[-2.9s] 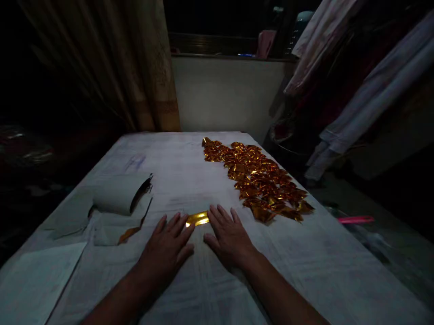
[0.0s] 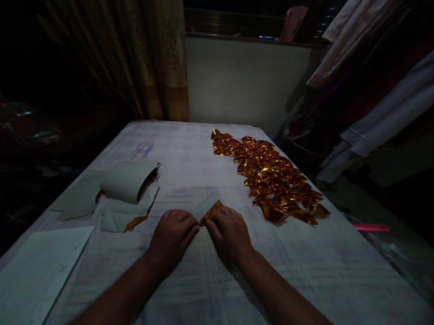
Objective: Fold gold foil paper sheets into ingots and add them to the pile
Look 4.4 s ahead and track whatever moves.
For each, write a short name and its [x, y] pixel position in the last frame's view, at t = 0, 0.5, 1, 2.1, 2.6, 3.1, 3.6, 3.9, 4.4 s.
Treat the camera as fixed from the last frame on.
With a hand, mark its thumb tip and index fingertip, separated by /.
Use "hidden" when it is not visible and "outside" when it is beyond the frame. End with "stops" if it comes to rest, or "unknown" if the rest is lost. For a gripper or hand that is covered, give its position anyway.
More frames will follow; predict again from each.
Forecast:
gold foil paper sheet: [205, 215] [205, 216] [204, 217] [205, 215] [204, 215] [205, 213] [205, 215] [210, 215] [214, 215]
left hand: [198, 225]/[196, 229] [194, 232]/[204, 228] [191, 236]/[204, 230] [192, 235]/[204, 226] [191, 234]/[202, 229] [199, 237]/[205, 227] [196, 238]/[200, 233] [198, 229]/[202, 228] [200, 222]/[202, 224]
right hand: [209, 220]/[211, 224] [210, 222]/[208, 223] [209, 223]/[210, 226] [211, 221]/[209, 223] [210, 223]/[210, 223] [213, 223]/[211, 224] [213, 222]/[210, 223] [222, 216]/[214, 214] [230, 218]/[217, 207]

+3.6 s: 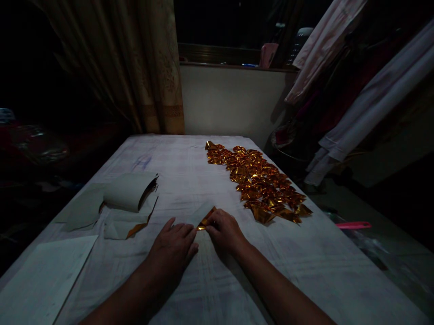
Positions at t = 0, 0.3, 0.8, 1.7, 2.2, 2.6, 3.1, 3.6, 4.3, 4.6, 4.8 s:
left hand: [194, 241]/[198, 236] [195, 232]/[200, 232] [198, 226]/[200, 228] [196, 227]/[202, 221] [200, 241]/[205, 228] [201, 241]/[207, 227] [203, 241]/[208, 225] [202, 242]/[208, 228] [201, 241]/[206, 232] [200, 240]/[207, 232] [199, 238]/[205, 232]
right hand: [209, 226]/[207, 227] [217, 220]/[211, 218] [225, 221]/[213, 212] [210, 229]/[207, 226] [210, 228]/[209, 227] [210, 223]/[213, 225] [209, 221]/[213, 222] [208, 221]/[213, 221] [208, 220]/[211, 221] [214, 219]/[210, 219] [217, 218]/[212, 218]

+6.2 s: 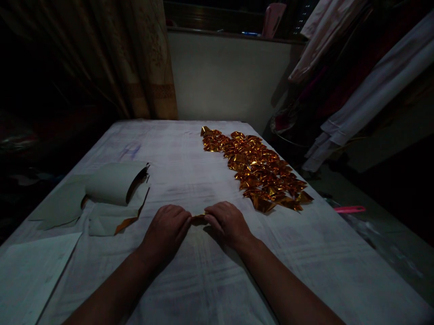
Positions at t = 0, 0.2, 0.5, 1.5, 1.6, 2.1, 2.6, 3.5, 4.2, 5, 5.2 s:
gold foil paper sheet: [198, 218] [198, 215] [198, 212] [202, 212] [202, 212] [201, 211] [205, 213] [201, 222] stops
left hand: [192, 220]/[189, 225] [190, 218]/[189, 220] [188, 215]/[190, 212] [190, 219]/[195, 215] [192, 219]/[198, 213] [193, 240]/[196, 216] [200, 216]/[199, 215] [196, 229]/[204, 232] [189, 230]/[195, 233] [192, 237]/[192, 236] [194, 235]/[192, 236]
right hand: [205, 217]/[204, 216] [210, 213]/[208, 213] [210, 210]/[208, 212] [209, 227]/[209, 205] [209, 227]/[210, 205] [207, 227]/[209, 205] [210, 226]/[209, 209] [211, 226]/[203, 216] [206, 233]/[198, 226] [204, 240]/[200, 239] [205, 237]/[202, 237]

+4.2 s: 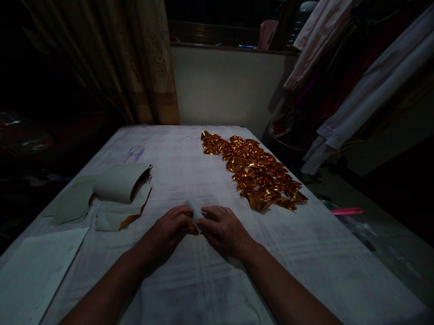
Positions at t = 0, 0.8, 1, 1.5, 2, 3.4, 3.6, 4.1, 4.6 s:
right hand: [204, 230]/[197, 223] [202, 235]/[198, 235] [203, 233]/[200, 233] [199, 225]/[200, 227] [198, 223]/[201, 226] [202, 222]/[203, 220] [213, 209]/[208, 203] [217, 214]/[205, 202] [207, 221]/[204, 220]

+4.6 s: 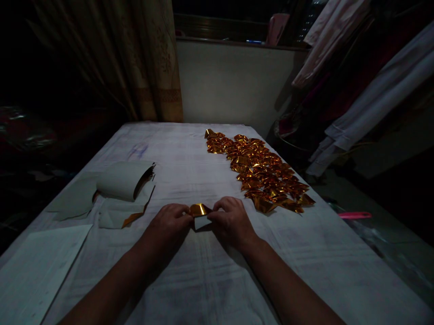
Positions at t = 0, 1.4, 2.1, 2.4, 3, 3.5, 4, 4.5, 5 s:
left hand: [187, 221]/[192, 224] [200, 236]/[213, 226] [198, 237]/[211, 224] [198, 238]/[210, 225] [200, 235]/[207, 228] [199, 240]/[208, 236] unknown
right hand: [210, 220]/[207, 220] [210, 224]/[208, 224] [213, 222]/[209, 217] [211, 225]/[205, 224] [208, 228]/[208, 226] [210, 226]/[207, 226] [214, 220]/[209, 222] [207, 233]/[204, 223] [204, 231]/[202, 222]

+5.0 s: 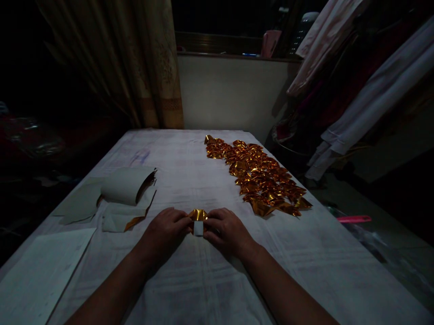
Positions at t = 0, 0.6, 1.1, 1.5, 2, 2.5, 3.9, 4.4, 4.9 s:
left hand: [189, 226]/[192, 225] [191, 226]/[195, 227] [194, 227]/[194, 227] [191, 224]/[189, 227] [189, 224]/[193, 220] [189, 225]/[195, 221] [187, 227]/[189, 222] [191, 246]/[198, 234] [194, 248]/[201, 236]
right hand: [204, 234]/[201, 225] [207, 227]/[202, 224] [210, 222]/[210, 225] [209, 218]/[211, 222] [212, 214]/[210, 215] [201, 233]/[201, 212] [211, 219]/[212, 217] [204, 243]/[202, 220] [206, 241]/[205, 219]

